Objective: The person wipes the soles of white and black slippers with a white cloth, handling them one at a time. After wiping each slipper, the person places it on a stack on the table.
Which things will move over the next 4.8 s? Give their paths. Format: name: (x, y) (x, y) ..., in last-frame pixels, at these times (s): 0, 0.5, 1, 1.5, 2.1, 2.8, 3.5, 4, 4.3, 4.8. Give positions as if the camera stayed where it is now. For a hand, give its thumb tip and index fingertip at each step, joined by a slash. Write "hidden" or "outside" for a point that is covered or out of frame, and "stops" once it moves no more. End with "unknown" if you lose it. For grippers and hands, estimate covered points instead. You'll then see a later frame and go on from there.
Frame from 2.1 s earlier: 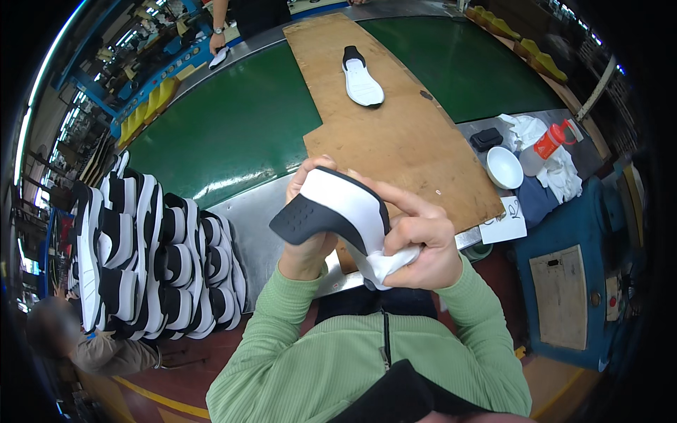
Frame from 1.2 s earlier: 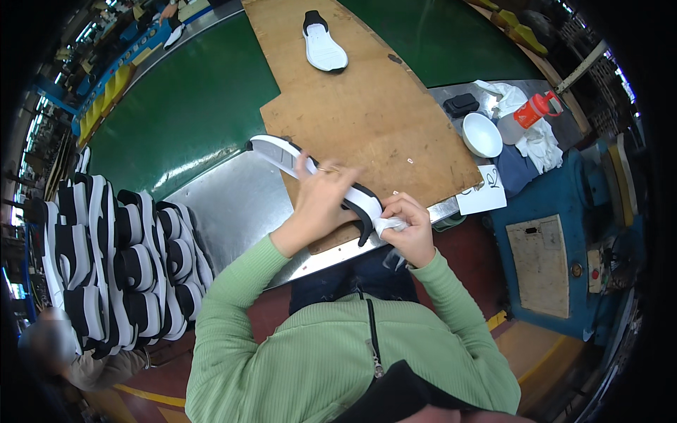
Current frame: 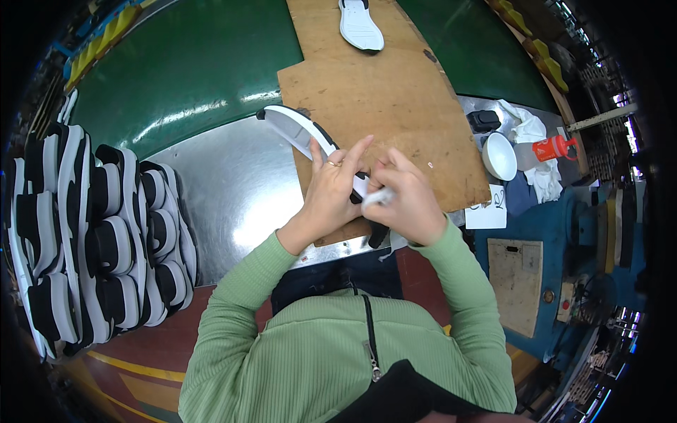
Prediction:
white and black slipper sole: (326, 153) (331, 159) (327, 158) (335, 158) (266, 167) hidden (13, 250) hidden hidden hidden
white and black slipper sole: hidden hidden hidden hidden (316, 33) (316, 33) (316, 33) (316, 33) (317, 32) (275, 64)
white wiping cloth: (378, 200) (407, 224) (384, 194) (403, 227) (401, 179) (400, 174) (401, 175) (428, 189) (493, 188) (491, 156)
left hand: (374, 199)/(368, 135) (375, 204)/(373, 139) (374, 204)/(378, 144) (373, 201)/(376, 172) (213, 160)/(197, 69) unknown
right hand: (372, 202)/(377, 191) (399, 225)/(403, 215) (383, 195)/(382, 181) (399, 224)/(395, 189) (400, 173)/(397, 152) (396, 169)/(393, 156) (398, 171)/(394, 160) (423, 179)/(431, 178) (492, 165)/(497, 167) (488, 161)/(494, 153)

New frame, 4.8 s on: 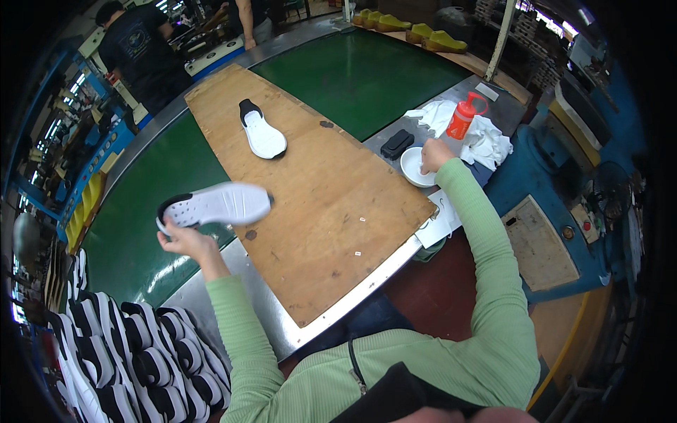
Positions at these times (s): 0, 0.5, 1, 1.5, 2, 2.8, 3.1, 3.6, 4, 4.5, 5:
white and black slipper sole: (216, 206) (277, 279) (283, 307) (282, 308) (285, 307) (262, 317) (240, 304) (258, 295) (268, 293) (277, 297) (269, 290)
white wiping cloth: (425, 167) (385, 200) (341, 302) (338, 302) (336, 303) (330, 315) (317, 322) (323, 299) (327, 293) (320, 281) (312, 285)
left hand: (171, 212)/(163, 223) (278, 263)/(267, 243) (307, 297)/(299, 273) (307, 298)/(303, 276) (308, 295)/(305, 274) (268, 289)/(256, 272) (215, 281)/(223, 257) (254, 270)/(251, 246) (259, 272)/(254, 249) (271, 273)/(258, 250) (235, 275)/(244, 242)
right hand: (425, 174)/(426, 162) (382, 202)/(376, 187) (334, 309)/(333, 294) (335, 312)/(334, 294) (334, 310)/(333, 293) (309, 328)/(322, 309) (306, 331)/(322, 311) (306, 312)/(322, 292) (316, 308)/(327, 292) (315, 293)/(321, 277) (306, 301)/(315, 283)

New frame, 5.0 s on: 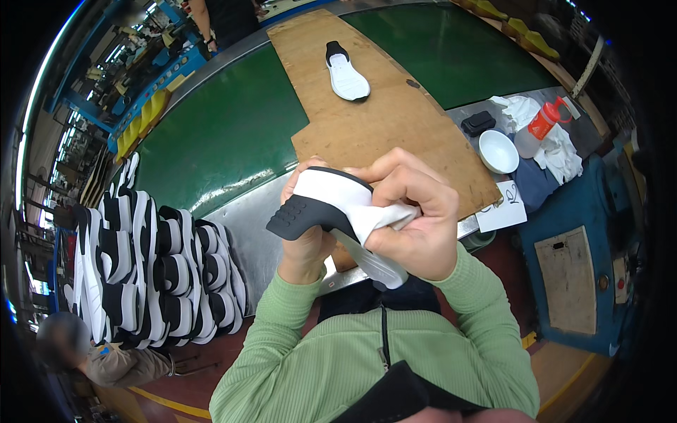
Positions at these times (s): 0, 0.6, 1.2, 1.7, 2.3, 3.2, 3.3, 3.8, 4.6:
white and black slipper sole: (333, 211) (338, 207) (378, 217) (346, 206) (342, 203) (345, 202) (345, 202) (345, 202) (292, 225)
white wiping cloth: (378, 220) (385, 238) (428, 216) (411, 232) (402, 223) (437, 242) (431, 236) (414, 222) (410, 194)
left hand: (299, 189)/(316, 161) (305, 198)/(322, 155) (386, 210)/(394, 183) (382, 223)/(370, 176) (383, 215)/(371, 172) (384, 218)/(368, 165) (384, 218)/(368, 165) (385, 217)/(370, 164) (298, 202)/(277, 167)
right hand: (366, 235)/(382, 218) (366, 244)/(373, 216) (411, 227)/(426, 181) (403, 234)/(406, 224) (390, 226)/(392, 216) (427, 234)/(427, 223) (421, 226)/(418, 213) (405, 218)/(398, 208) (404, 193)/(399, 186)

